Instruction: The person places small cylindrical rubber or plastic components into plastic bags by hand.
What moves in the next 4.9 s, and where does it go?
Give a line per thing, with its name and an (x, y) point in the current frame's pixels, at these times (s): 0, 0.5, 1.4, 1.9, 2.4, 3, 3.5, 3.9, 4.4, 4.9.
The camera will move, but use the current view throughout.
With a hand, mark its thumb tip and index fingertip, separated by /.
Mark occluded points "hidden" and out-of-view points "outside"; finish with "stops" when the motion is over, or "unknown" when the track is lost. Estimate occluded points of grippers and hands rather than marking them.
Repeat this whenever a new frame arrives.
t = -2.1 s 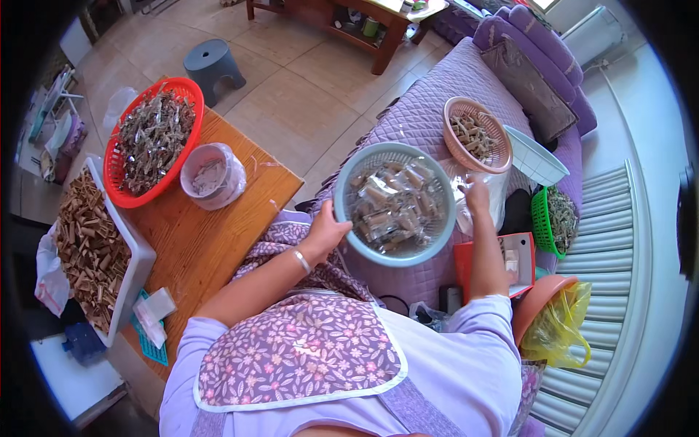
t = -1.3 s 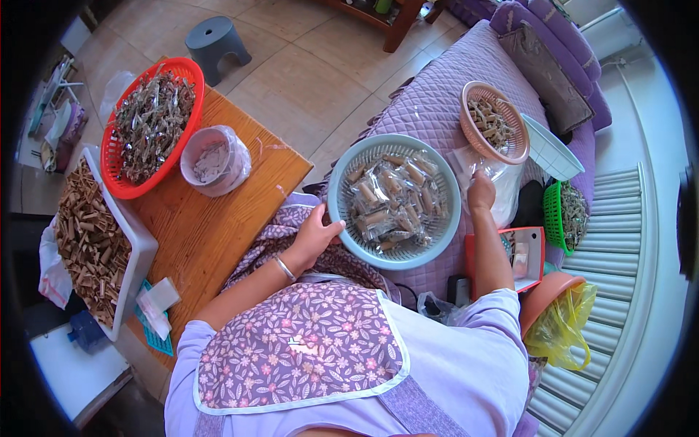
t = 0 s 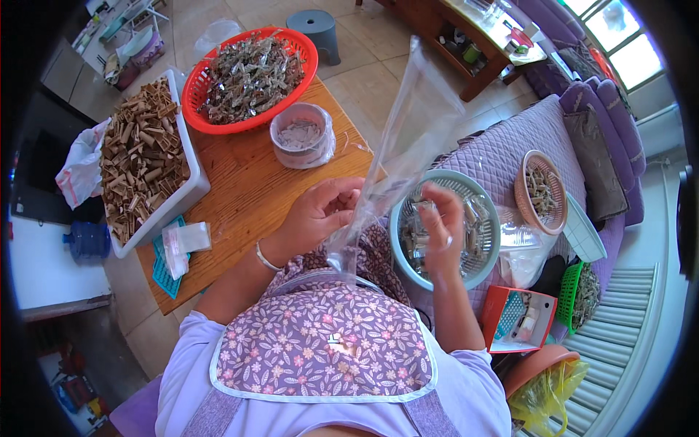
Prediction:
large clear plastic bag: (399, 147) (354, 196) (249, 302) (227, 297) (295, 259) (261, 268) (218, 311) (224, 323) (231, 250) (208, 239)
left hand: (357, 219)/(362, 182) (280, 167)/(292, 160) (278, 229)/(278, 188) (214, 194)/(215, 181) (257, 344)/(271, 324) (320, 252)/(293, 200) (204, 228)/(186, 216) (297, 273)/(219, 181) (196, 141)/(213, 89) (185, 141)/(207, 124)
right hand: (424, 211)/(430, 188) (423, 172)/(413, 147) (338, 214)/(316, 204) (326, 239)/(322, 234) (371, 166)/(373, 163) (337, 214)/(340, 201) (314, 218)/(296, 213) (264, 147)/(239, 136) (308, 110)/(288, 75) (313, 133)/(303, 109)

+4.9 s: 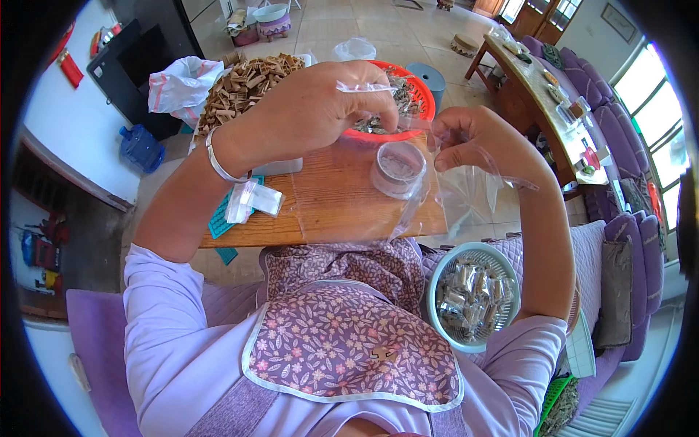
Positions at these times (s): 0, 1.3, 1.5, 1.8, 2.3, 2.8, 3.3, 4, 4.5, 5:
large clear plastic bag: (366, 186) (356, 216) (368, 217) (391, 253) (379, 240) (384, 246) (385, 244) (373, 240) (368, 237) (364, 237)
handful of wrapped tube packets: hidden hidden hidden hidden hidden (475, 271) (398, 282) hidden hidden hidden
left hand: (361, 118)/(383, 118) (306, 171)/(310, 154) (291, 159)/(299, 163) (374, 249)/(390, 238) (381, 257)/(389, 247) (394, 256)/(395, 245) (381, 271)/(412, 246) (375, 263)/(397, 229) (377, 269)/(402, 237) (377, 267)/(397, 232)
right hand: (437, 166)/(436, 147) (405, 211)/(401, 198) (419, 258)/(410, 253) (432, 286)/(430, 275) (467, 276)/(475, 264) (478, 277)/(488, 266) (406, 270)/(393, 261) (466, 270)/(467, 267) (450, 301)/(458, 273) (472, 286)/(480, 269)

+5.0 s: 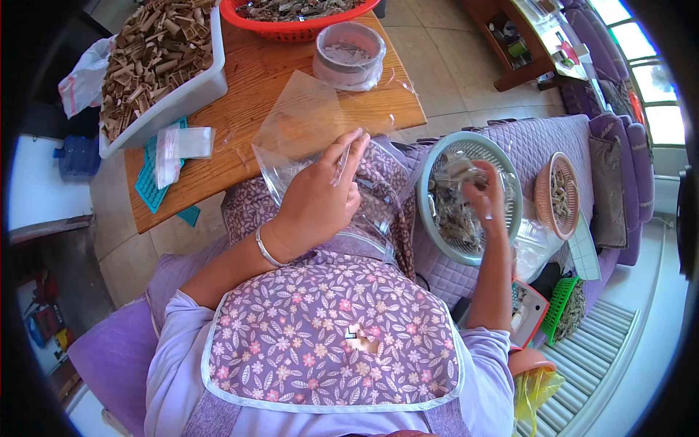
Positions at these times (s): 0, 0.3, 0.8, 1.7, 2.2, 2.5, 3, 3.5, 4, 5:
handful of wrapped tube packets: (467, 178) (462, 195) hidden hidden hidden hidden hidden hidden hidden hidden
handful of wrapped tube packets: hidden hidden hidden hidden (454, 207) (341, 147) hidden hidden hidden hidden
handful of wrapped tube packets: hidden hidden hidden hidden hidden hidden (482, 173) (487, 179) (421, 199) hidden
left hand: (349, 187)/(364, 134) (344, 185)/(365, 134) (344, 187)/(371, 138) (338, 187)/(361, 138) (336, 188)/(361, 139) (339, 191)/(370, 139) (334, 190)/(361, 140) (339, 191)/(364, 141) (340, 190)/(363, 138) (337, 183)/(365, 131)
right hand: (466, 185)/(472, 164) (480, 205)/(471, 174) (346, 183)/(345, 148) (453, 232)/(459, 220) (451, 216)/(450, 199) (373, 177)/(384, 149) (478, 175)/(493, 160) (482, 184)/(496, 165) (425, 211)/(420, 185) (410, 208)/(412, 174)

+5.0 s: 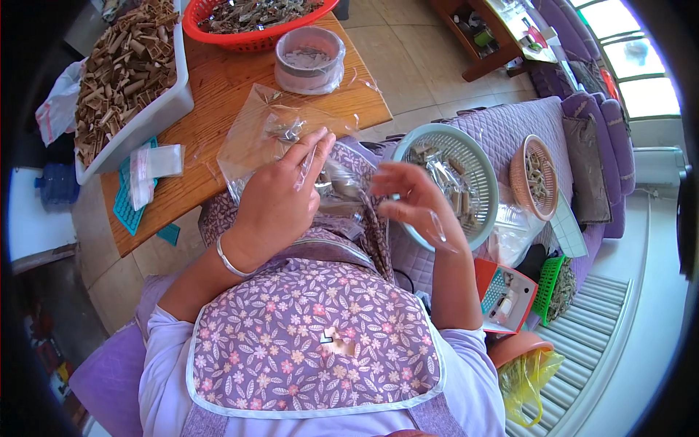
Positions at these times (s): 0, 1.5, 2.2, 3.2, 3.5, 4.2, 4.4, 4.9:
left hand: (307, 188)/(331, 134) (301, 192)/(325, 140) (336, 233)/(350, 217) unknown
right hand: (382, 207)/(383, 172) (416, 198)/(418, 176) (453, 151)/(460, 146) (431, 152)/(440, 141) (416, 187)/(418, 174) (443, 192)/(457, 168) (450, 214)/(462, 196) (354, 205)/(356, 172)

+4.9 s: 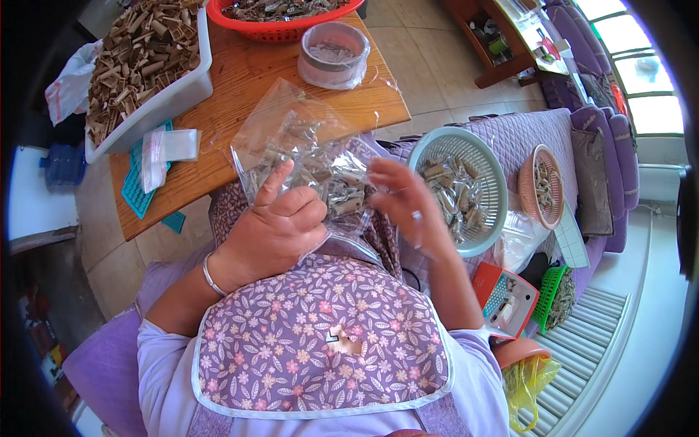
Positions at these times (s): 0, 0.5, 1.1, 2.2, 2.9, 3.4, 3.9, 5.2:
handful of wrapped tube packets: hidden hidden hidden (462, 168) (383, 214) hidden hidden hidden
handful of wrapped tube packets: hidden hidden hidden hidden hidden (453, 200) (433, 200) hidden
right hand: (371, 199)/(374, 167) (462, 202)/(469, 188) (414, 175)/(406, 160) (452, 165)/(474, 158) (381, 228)/(379, 206) (447, 204)/(457, 178) (447, 174)/(442, 174) (434, 178)/(447, 154)

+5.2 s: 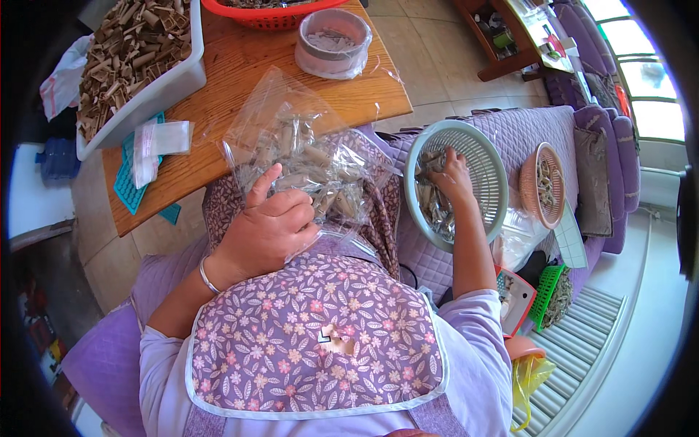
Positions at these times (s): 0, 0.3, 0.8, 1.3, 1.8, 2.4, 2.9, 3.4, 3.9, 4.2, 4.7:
handful of wrapped tube packets: (437, 164) (468, 165) (329, 215) hidden hidden hidden hidden hidden hidden hidden hidden
handful of wrapped tube packets: hidden hidden hidden (443, 157) (466, 169) hidden hidden hidden hidden hidden hidden
handful of wrapped tube packets: hidden hidden hidden hidden hidden hidden (463, 206) (355, 206) (363, 197) (368, 204) (333, 150)
right hand: (433, 173)/(448, 149) (455, 171)/(461, 158) (330, 223)/(321, 196) (442, 159)/(446, 144) (450, 178)/(455, 162) (428, 192)/(431, 168) (457, 205)/(460, 199) (363, 204)/(371, 196) (377, 196)/(378, 184) (369, 203)/(369, 189) (335, 164)/(340, 147)

